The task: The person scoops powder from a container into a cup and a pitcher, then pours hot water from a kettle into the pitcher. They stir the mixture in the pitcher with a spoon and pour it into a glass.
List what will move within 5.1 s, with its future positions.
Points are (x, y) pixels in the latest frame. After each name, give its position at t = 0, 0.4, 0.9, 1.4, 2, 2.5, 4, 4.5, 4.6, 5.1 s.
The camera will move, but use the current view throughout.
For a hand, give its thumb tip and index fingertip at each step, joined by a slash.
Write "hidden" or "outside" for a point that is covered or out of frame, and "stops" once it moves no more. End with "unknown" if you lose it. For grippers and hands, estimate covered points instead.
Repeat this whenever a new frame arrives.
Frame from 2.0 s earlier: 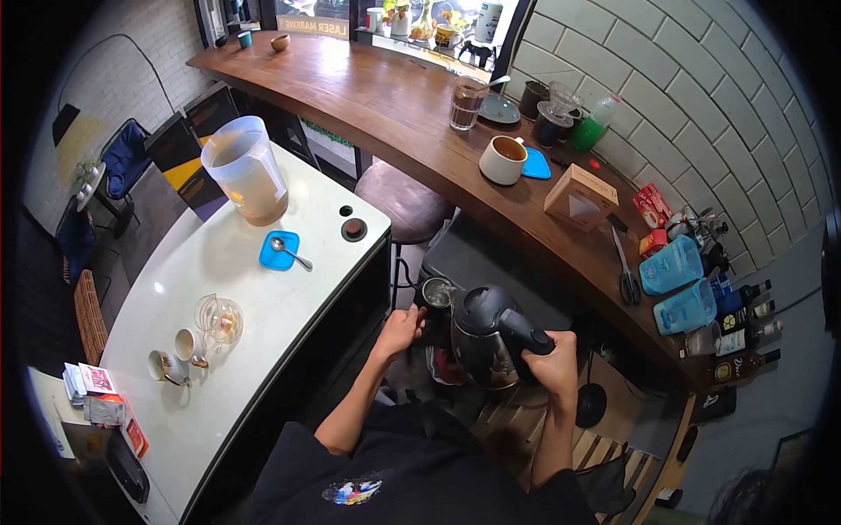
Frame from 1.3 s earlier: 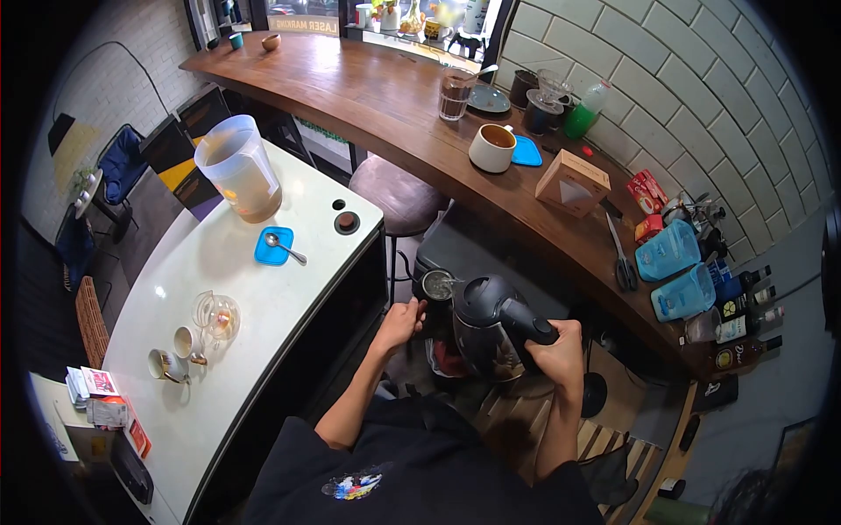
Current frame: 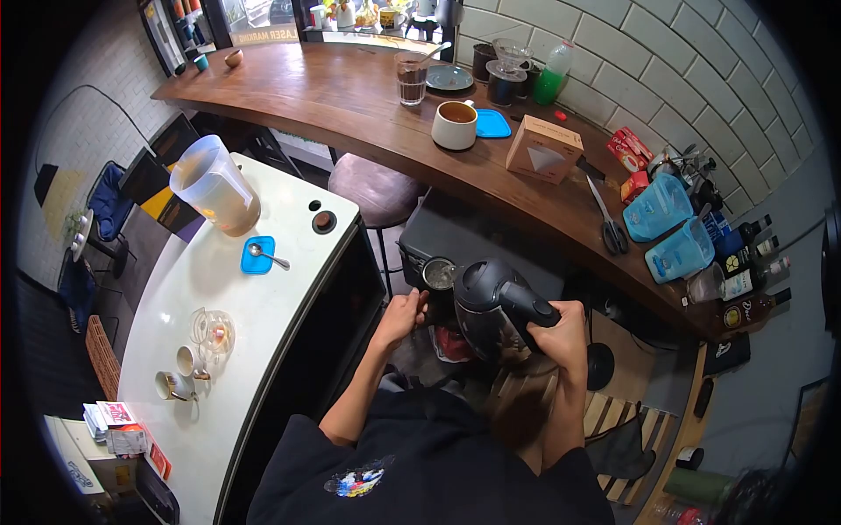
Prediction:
black and steel electric kettle: (494, 310) (502, 307) (503, 307) (500, 308) (500, 302) (495, 306) (494, 310) (482, 311) (480, 311) (476, 313)
small black gooseneck kettle: (439, 278) (446, 279) (447, 278) (444, 279) (443, 279) (430, 278) (426, 273) (422, 278) stops
left hand: (417, 286)/(426, 309) (422, 285)/(431, 311) (423, 286)/(431, 313) (421, 286)/(430, 313) (419, 286)/(426, 312) (404, 283)/(409, 313) (401, 277)/(402, 311) (399, 282)/(401, 315) stops
right hand: (533, 322)/(539, 323) (540, 321)/(545, 323) (541, 322)/(546, 322) (539, 321)/(545, 322) (542, 328)/(547, 330) (535, 347)/(541, 343) (543, 345)/(547, 340) (530, 331)/(534, 332) stops

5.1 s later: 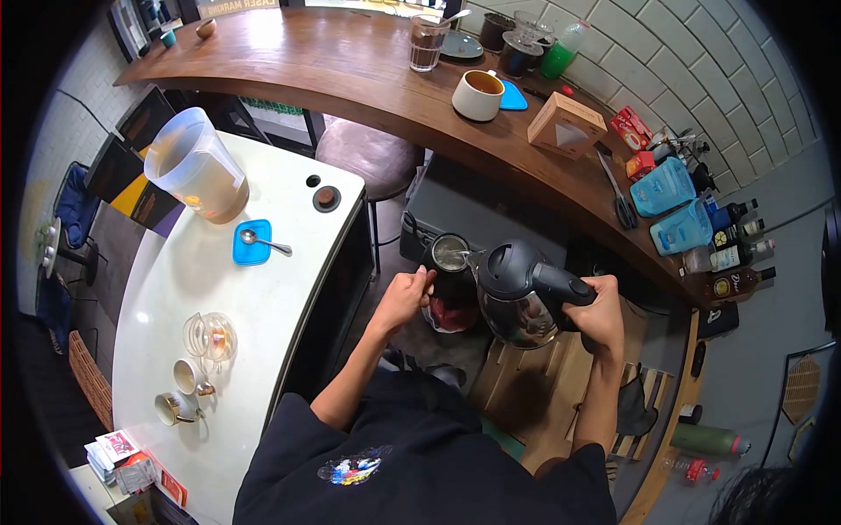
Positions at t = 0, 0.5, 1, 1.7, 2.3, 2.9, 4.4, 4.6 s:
black and steel electric kettle: (518, 291) (520, 292) (529, 295) (572, 297) (646, 331) (633, 329) (617, 333) (617, 333)
small black gooseneck kettle: (449, 257) (454, 259) (458, 261) (491, 264) (562, 281) (576, 285) (402, 273) (340, 279)
right hand: (569, 304)/(573, 305) (570, 307)/(574, 308) (576, 311)/(580, 312) (594, 333)/(597, 334) (639, 364)/(638, 366) (626, 354)/(628, 353) (510, 265)/(511, 260) (391, 227)/(395, 219)

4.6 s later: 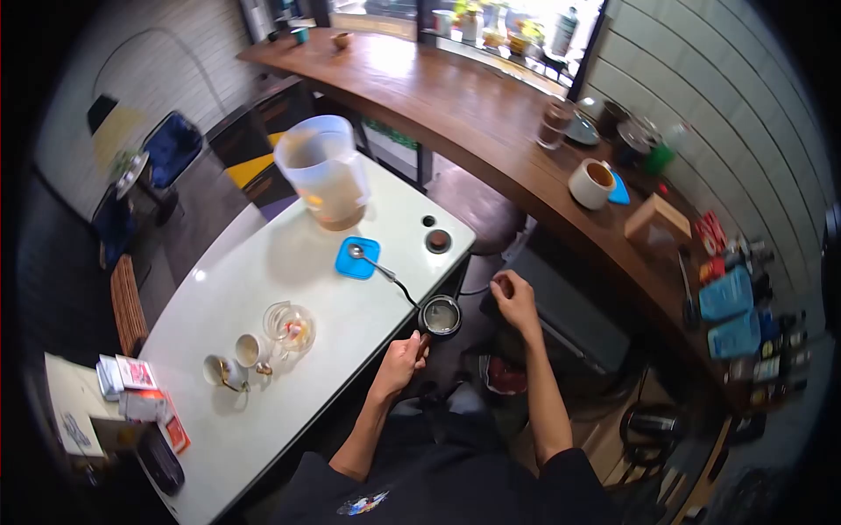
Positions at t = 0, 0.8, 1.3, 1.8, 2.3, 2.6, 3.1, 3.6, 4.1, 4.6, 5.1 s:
small black gooseneck kettle: (440, 316) (374, 299) (371, 297) (373, 296) (372, 296) (372, 296) (369, 292) (367, 291) (367, 290) (355, 286) (328, 280)
round black lid with wooden knob: (438, 240) (421, 237) (370, 290) (369, 288) (368, 291) (367, 290) (367, 288) (367, 289) (369, 284) (357, 278) (328, 275)
left hand: (418, 329)/(425, 357) (360, 316)/(382, 337) (364, 318)/(389, 332) (368, 320)/(394, 333) (369, 320)/(392, 329) (370, 320)/(392, 327) (364, 323)/(393, 322) (297, 360)/(299, 353) (287, 350)/(266, 336) (305, 344)/(267, 321) (311, 345)/(278, 321)
right hand: (493, 284)/(498, 277) (419, 242)/(431, 230) (375, 301)/(369, 282) (372, 297)/(372, 278) (369, 301)/(373, 284) (369, 296)/(375, 277) (385, 328)/(379, 275) (382, 336)/(379, 282) (383, 315)/(374, 270) (376, 310)/(361, 265) (356, 306)/(327, 263)

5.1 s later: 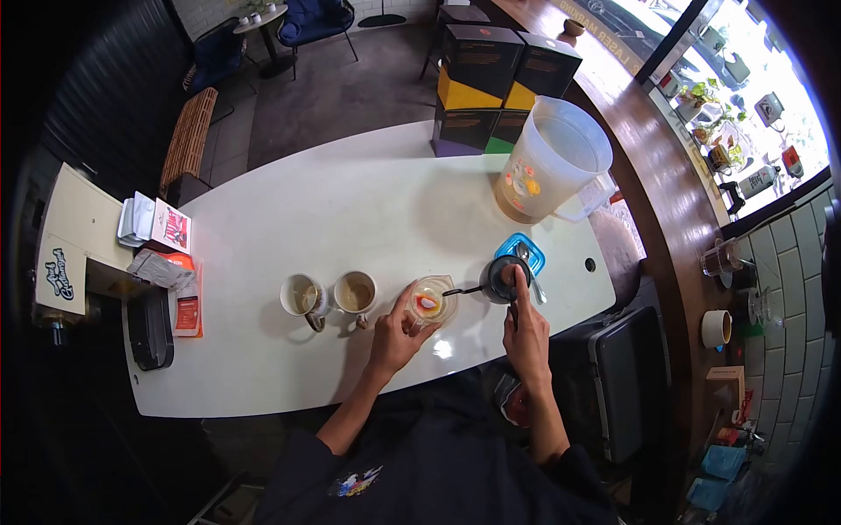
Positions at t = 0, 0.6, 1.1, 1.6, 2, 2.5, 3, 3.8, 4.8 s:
small black gooseneck kettle: (506, 278) (503, 277) (510, 276) (512, 274) (524, 269) (520, 251) (526, 239) (518, 232) (525, 231)
round black lid with wooden knob: (510, 274) (507, 273) (515, 273) (517, 270) (528, 266) (521, 248) (529, 235) (520, 229) (527, 228)
small glass pitcher: (430, 302) (431, 302) (428, 304) (432, 301) (434, 301) (433, 293) (436, 290) stops
left hand: (437, 326)/(412, 280) (436, 328)/(416, 281) (436, 329)/(415, 282) (451, 319)/(426, 274) (453, 319)/(427, 275) (453, 311)/(424, 273) (458, 300)/(422, 270) stops
right hand: (514, 318)/(522, 266) (510, 316)/(518, 264) (518, 317)/(527, 265) (520, 313)/(530, 262) (531, 310)/(540, 258) (530, 293)/(533, 240) (538, 279)/(543, 226) (530, 272)/(532, 218) (537, 271)/(539, 217)

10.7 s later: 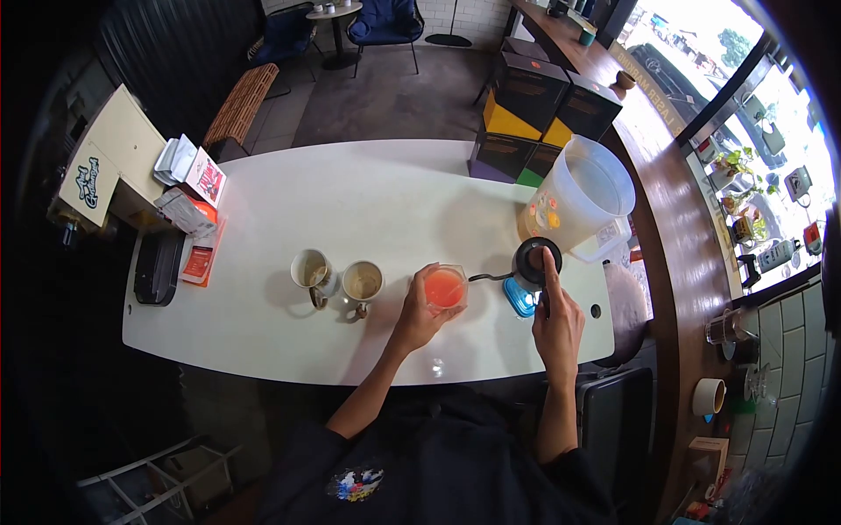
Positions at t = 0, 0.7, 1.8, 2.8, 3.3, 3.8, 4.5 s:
small black gooseneck kettle: (536, 264) (535, 266) (545, 297) (519, 300) (553, 318) (581, 325) (586, 308)
round black lid with wooden knob: (539, 259) (539, 261) (553, 291) (531, 297) (569, 316) (596, 323) (599, 305)
left hand: (461, 309)/(436, 266) (464, 308)/(437, 267) (435, 333)/(428, 263) (445, 330)/(433, 268) (461, 309)/(442, 263) (456, 313)/(448, 269) (466, 311)/(455, 267)
right hand: (545, 303)/(551, 249) (542, 308)/(551, 253) (542, 338)/(565, 282) (521, 334)/(546, 289) (548, 347)/(585, 317) (577, 347)/(609, 323) (581, 331)/(612, 305)

